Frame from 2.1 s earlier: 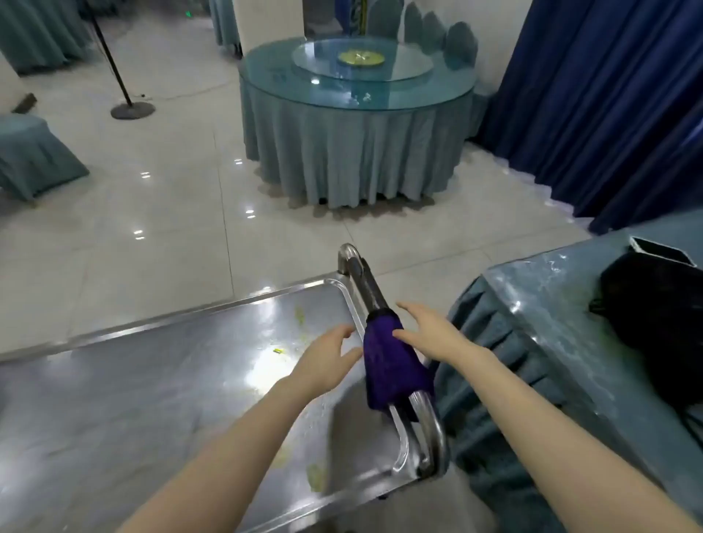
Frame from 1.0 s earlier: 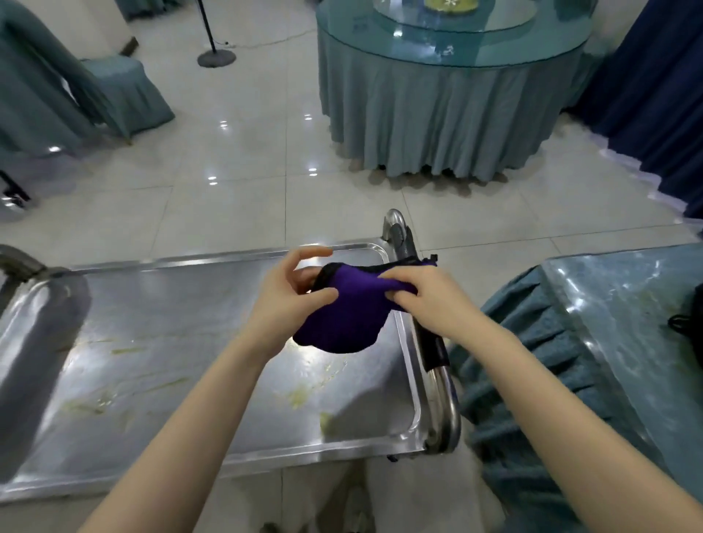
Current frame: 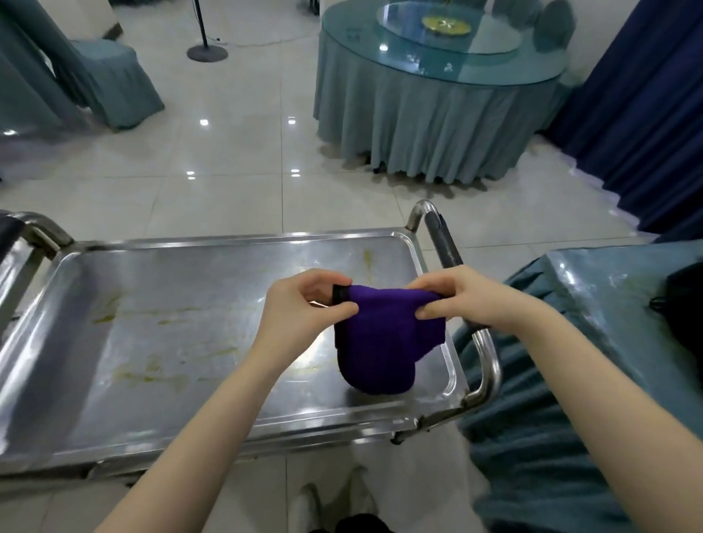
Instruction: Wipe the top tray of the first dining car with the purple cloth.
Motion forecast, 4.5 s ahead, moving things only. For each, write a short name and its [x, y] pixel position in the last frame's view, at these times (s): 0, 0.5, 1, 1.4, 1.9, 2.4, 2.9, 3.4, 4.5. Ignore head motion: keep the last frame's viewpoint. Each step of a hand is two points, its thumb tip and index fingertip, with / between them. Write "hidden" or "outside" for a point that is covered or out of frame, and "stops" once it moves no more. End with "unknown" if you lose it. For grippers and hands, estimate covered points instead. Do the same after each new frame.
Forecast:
purple cloth with black trim: [384, 333] [385, 357] [376, 394] [365, 296] [383, 306] [396, 339] [375, 248] [356, 264] [329, 324]
left hand: [353, 307]/[351, 282] [335, 403]/[336, 373] [327, 404]/[321, 361] [327, 410]/[318, 365] [342, 357]/[342, 328] [341, 317]/[338, 298] [337, 315]/[335, 299] [307, 304]/[305, 289] [282, 340]/[282, 324]
right hand: [418, 315]/[399, 300] [378, 399]/[385, 386] [363, 415]/[357, 391] [350, 305]/[348, 285] [372, 312]/[368, 293] [382, 348]/[379, 328] [360, 254]/[360, 237] [342, 270]/[339, 254] [316, 338]/[307, 316]

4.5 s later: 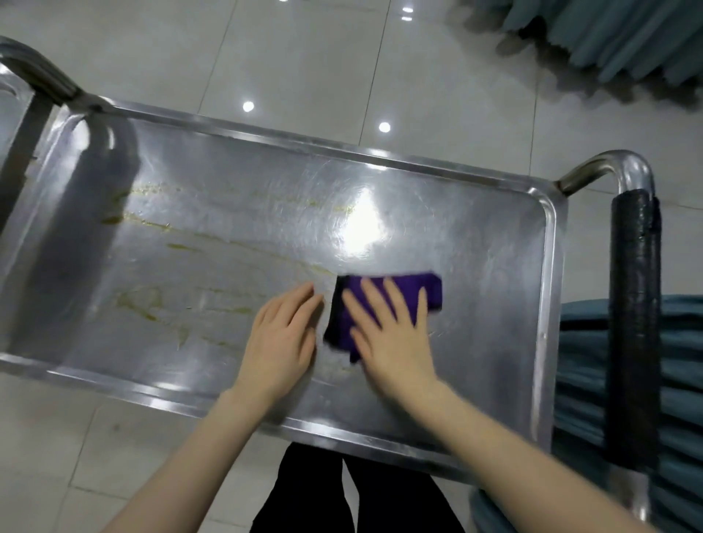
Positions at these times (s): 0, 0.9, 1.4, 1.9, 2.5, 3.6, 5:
purple cloth with black trim: [381, 309] [357, 401] [320, 399] [303, 319] [302, 258] [295, 308] [258, 286]
left hand: [309, 328]/[317, 298] [283, 368]/[284, 330] [233, 392]/[226, 346] [224, 395]/[204, 347] [231, 391]/[216, 340] [213, 295]/[222, 267] [183, 278]/[193, 260]
right hand: [358, 329]/[354, 293] [332, 425]/[333, 386] [293, 421]/[299, 380] [276, 337]/[281, 300] [277, 276]/[278, 243] [269, 323]/[283, 291] [234, 310]/[232, 276]

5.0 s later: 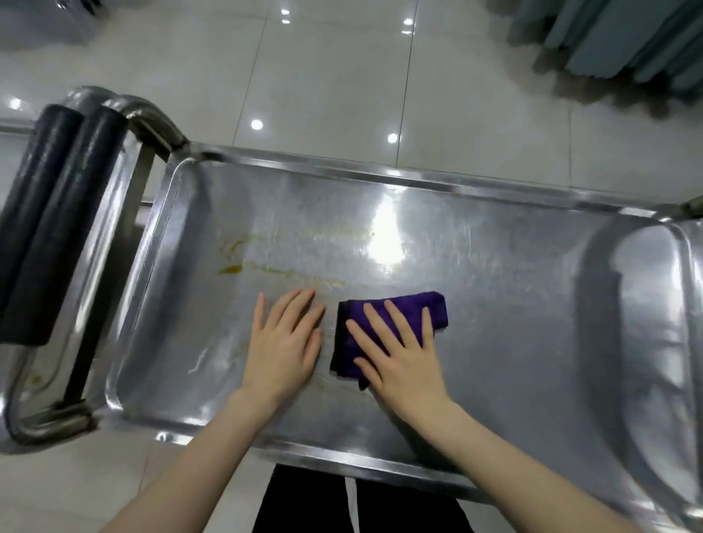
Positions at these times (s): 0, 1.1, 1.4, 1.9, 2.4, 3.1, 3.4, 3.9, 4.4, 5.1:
purple cloth with black trim: [386, 330] [352, 214] [313, 382] [352, 339] [307, 290] [247, 283] [201, 365] [235, 329] [298, 216] [204, 202]
left hand: [317, 328]/[319, 306] [254, 310]/[261, 294] [249, 337]/[261, 326] [247, 353]/[258, 332] [179, 338]/[180, 312] [154, 331]/[158, 304] [126, 297]/[138, 266] [101, 204]/[113, 169] [111, 174]/[128, 148] [110, 170]/[127, 149]
right hand: [364, 356]/[358, 320] [321, 220]/[331, 193] [285, 399]/[287, 361] [325, 347]/[336, 314] [276, 297]/[287, 266] [219, 297]/[227, 265] [174, 393]/[172, 355] [204, 354]/[218, 315] [269, 213]/[290, 188] [160, 215]/[174, 189]

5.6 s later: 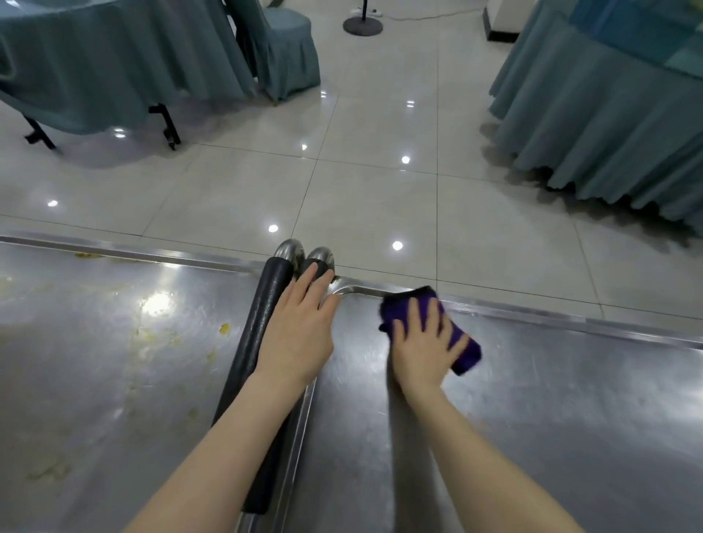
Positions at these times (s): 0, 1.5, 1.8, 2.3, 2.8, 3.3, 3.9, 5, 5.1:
purple cloth with black trim: [429, 329] [453, 323] [587, 354] [561, 345] outside outside outside outside outside
left hand: [317, 318]/[334, 298] [416, 348]/[411, 315] [465, 364]/[466, 338] [516, 363]/[498, 341] [609, 390]/[600, 359] [648, 418]/[632, 384] [671, 482]/[653, 438] outside outside
right hand: [398, 323]/[414, 301] [430, 329]/[437, 308] [559, 352]/[570, 330] [541, 353]/[541, 329] outside outside outside outside outside

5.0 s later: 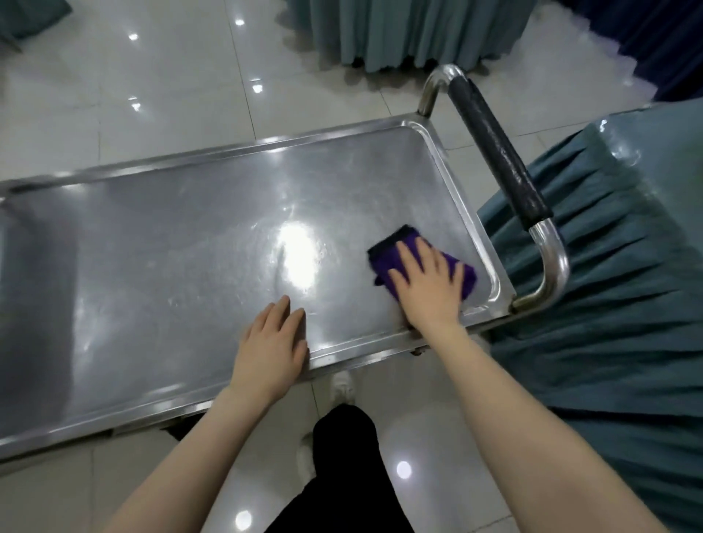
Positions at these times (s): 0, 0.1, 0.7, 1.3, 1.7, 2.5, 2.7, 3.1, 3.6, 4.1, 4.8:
purple cloth with black trim: [421, 267] [466, 275] [424, 306] [344, 337] [233, 366] [98, 397] [184, 380] [15, 405] [60, 402] [217, 287] [311, 284]
left hand: [301, 339]/[298, 308] [297, 352]/[296, 319] [258, 408]/[264, 365] [185, 439]/[183, 396] [164, 446]/[163, 401] outside outside outside outside outside [79, 341]/[80, 311]
right hand: [397, 270]/[405, 244] [440, 274]/[453, 250] [399, 310]/[409, 280] [323, 359]/[325, 333] [206, 397]/[202, 371] [78, 432]/[74, 407] [156, 412]/[171, 383] outside [23, 438]/[35, 406] [193, 288]/[212, 264] [286, 279]/[306, 259]

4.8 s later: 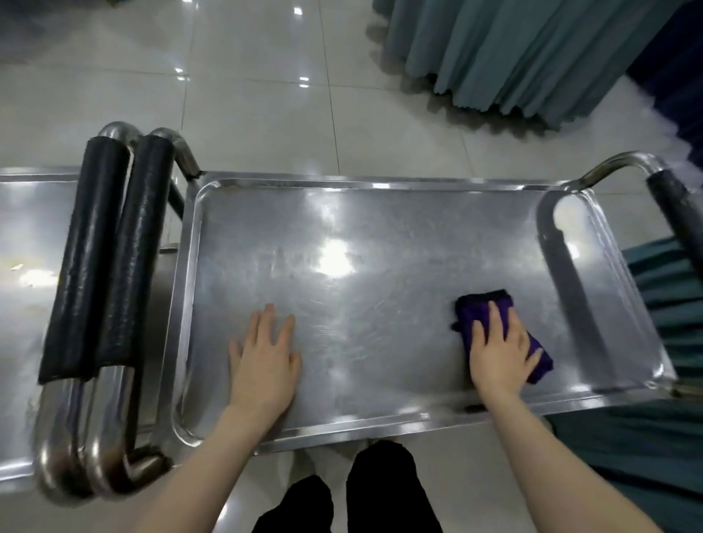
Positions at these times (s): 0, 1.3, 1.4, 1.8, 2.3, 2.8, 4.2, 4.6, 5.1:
purple cloth with black trim: [501, 335] [567, 261] [593, 259] [433, 262] [434, 250] [432, 251] [319, 254] [333, 326] [403, 455]
left hand: [293, 352]/[288, 319] [422, 319]/[403, 305] [424, 322]/[405, 308] [410, 316]/[387, 307] [309, 320]/[289, 306] [240, 305]/[217, 279] [242, 321]/[227, 302] [274, 404]/[259, 377] outside/[321, 510]
right hand: [476, 325]/[490, 307] [549, 263]/[551, 245] [574, 251]/[577, 240] [420, 279]/[411, 257] [409, 253]/[417, 233] [408, 251]/[419, 233] [303, 269]/[300, 245] [312, 348]/[309, 315] [389, 485]/[382, 459]

